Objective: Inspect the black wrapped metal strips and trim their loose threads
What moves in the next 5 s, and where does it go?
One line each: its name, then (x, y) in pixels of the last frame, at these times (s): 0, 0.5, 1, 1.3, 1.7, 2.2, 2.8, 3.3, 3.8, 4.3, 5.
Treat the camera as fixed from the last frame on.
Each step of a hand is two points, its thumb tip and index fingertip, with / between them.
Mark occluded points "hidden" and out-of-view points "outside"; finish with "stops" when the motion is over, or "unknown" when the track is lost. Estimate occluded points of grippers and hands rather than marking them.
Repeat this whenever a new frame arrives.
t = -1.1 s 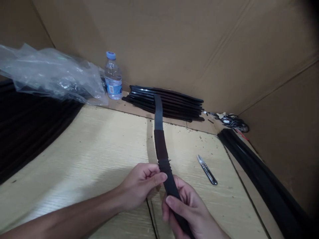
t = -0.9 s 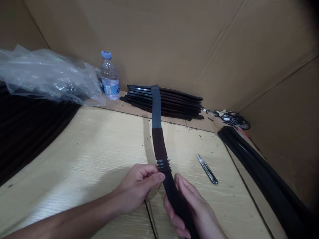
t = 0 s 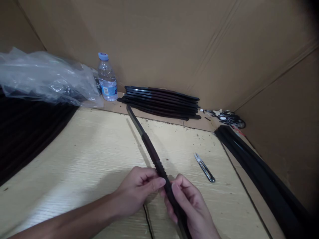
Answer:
curved black metal strip wrapped in dark cord: (160, 169) (164, 172) (163, 172) (162, 170) (163, 171) (167, 170) (167, 172) (166, 174) (166, 175) (165, 171) (165, 174)
left hand: (166, 181)/(165, 194) (167, 186)/(159, 203) (170, 188)/(172, 197) (167, 185)/(163, 202) (169, 188)/(171, 197) (171, 188)/(168, 194) (170, 187)/(168, 193) (171, 190)/(170, 196) (169, 188)/(165, 195) (166, 178)/(157, 186) (170, 189)/(175, 192)
right hand: (172, 185)/(169, 190) (166, 196)/(174, 195) (160, 205)/(164, 185) (173, 185)/(172, 193) (161, 201)/(163, 184) (174, 183)/(169, 184) (172, 180)/(169, 198) (171, 181)/(166, 196) (171, 181)/(163, 197) (171, 181)/(165, 193) (167, 189)/(171, 194)

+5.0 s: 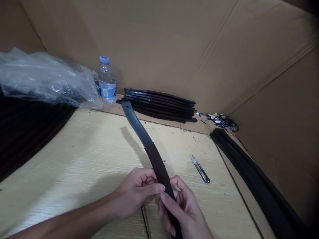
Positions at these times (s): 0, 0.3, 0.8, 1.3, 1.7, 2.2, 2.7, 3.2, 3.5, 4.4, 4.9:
curved black metal strip wrapped in dark cord: (162, 174) (161, 174) (158, 169) (158, 172) (158, 169) (159, 170) (159, 170) (157, 168) (158, 166) (160, 168) (157, 170)
left hand: (167, 189)/(171, 192) (168, 189)/(172, 193) (160, 174)/(157, 185) (162, 181)/(156, 187) (160, 174)/(151, 184) (162, 178)/(150, 185) (162, 179)/(148, 186) (161, 177)/(154, 181) (161, 176)/(150, 187) (162, 180)/(152, 189) (164, 182)/(153, 186)
right hand: (164, 188)/(167, 194) (169, 179)/(169, 195) (171, 184)/(169, 193) (156, 216)/(165, 199) (170, 187)/(166, 187) (168, 188)/(167, 190) (159, 205)/(164, 194) (167, 192)/(163, 178) (160, 195)/(156, 187) (164, 188)/(168, 193) (162, 190)/(160, 185)

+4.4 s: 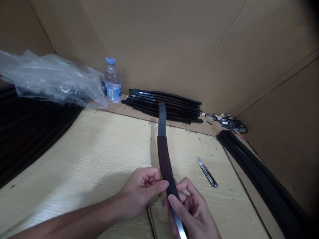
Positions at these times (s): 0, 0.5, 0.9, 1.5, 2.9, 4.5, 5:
left hand: (169, 182)/(158, 192) (171, 184)/(159, 188) (171, 186)/(161, 191) (170, 184)/(161, 194) (169, 181)/(158, 191) (171, 186)/(168, 188) (170, 184)/(164, 196)
right hand: (171, 191)/(175, 196) (168, 193)/(166, 188) (176, 187)/(177, 198) (170, 195)/(172, 193) (167, 202)/(167, 178) (176, 192)/(169, 175) (169, 197)/(168, 181)

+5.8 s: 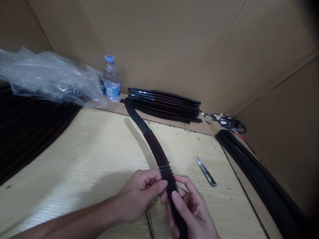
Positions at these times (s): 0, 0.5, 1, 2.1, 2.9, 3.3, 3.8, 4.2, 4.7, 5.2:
curved black metal strip wrapped in dark cord: (165, 168) (169, 170) (167, 168) (167, 171) (167, 174) (167, 175) (167, 175) (168, 175) (164, 173) (170, 173)
left hand: (168, 181)/(164, 196) (172, 189)/(164, 196) (172, 188)/(169, 194) (175, 192)/(177, 199) (173, 188)/(168, 195) (172, 186)/(167, 197) (172, 188)/(168, 198) (172, 187)/(170, 199) (172, 188)/(165, 190) (172, 186)/(170, 195)
right hand: (173, 190)/(167, 178) (167, 204)/(168, 176) (177, 189)/(170, 172) (176, 187)/(178, 197) (174, 181)/(170, 200) (174, 179)/(167, 215) (178, 179)/(164, 201) (176, 178)/(167, 208) (172, 191)/(169, 198) (179, 180)/(177, 195)

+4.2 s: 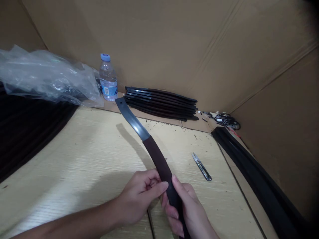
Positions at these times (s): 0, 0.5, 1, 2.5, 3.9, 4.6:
left hand: (169, 182)/(166, 193) (168, 182)/(162, 185) (168, 181)/(166, 189) (166, 179)/(155, 182) (166, 180)/(154, 184) (166, 180)/(156, 185)
right hand: (172, 173)/(164, 202) (168, 185)/(165, 193) (175, 175)/(174, 190) (169, 188)/(167, 176) (164, 191)/(167, 189) (163, 193)/(171, 186)

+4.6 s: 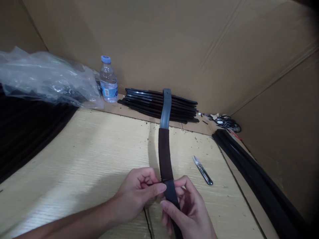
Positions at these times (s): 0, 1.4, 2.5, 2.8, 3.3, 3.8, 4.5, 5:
curved black metal strip wrapped in dark cord: (166, 169) (162, 171) (161, 174) (163, 175) (166, 180) (160, 173) (167, 176) (167, 177)
left hand: (167, 185)/(155, 190) (170, 193)/(159, 189) (170, 196)/(171, 195) (171, 195)/(170, 200) (172, 198)/(172, 201) (167, 187)/(160, 188) (171, 192)/(169, 202) (169, 190)/(161, 201)
right hand: (163, 198)/(171, 191) (161, 208)/(164, 184) (161, 203)/(168, 197) (174, 182)/(173, 197) (174, 179)/(167, 202) (170, 191)/(167, 185) (176, 183)/(176, 203) (172, 183)/(176, 201)

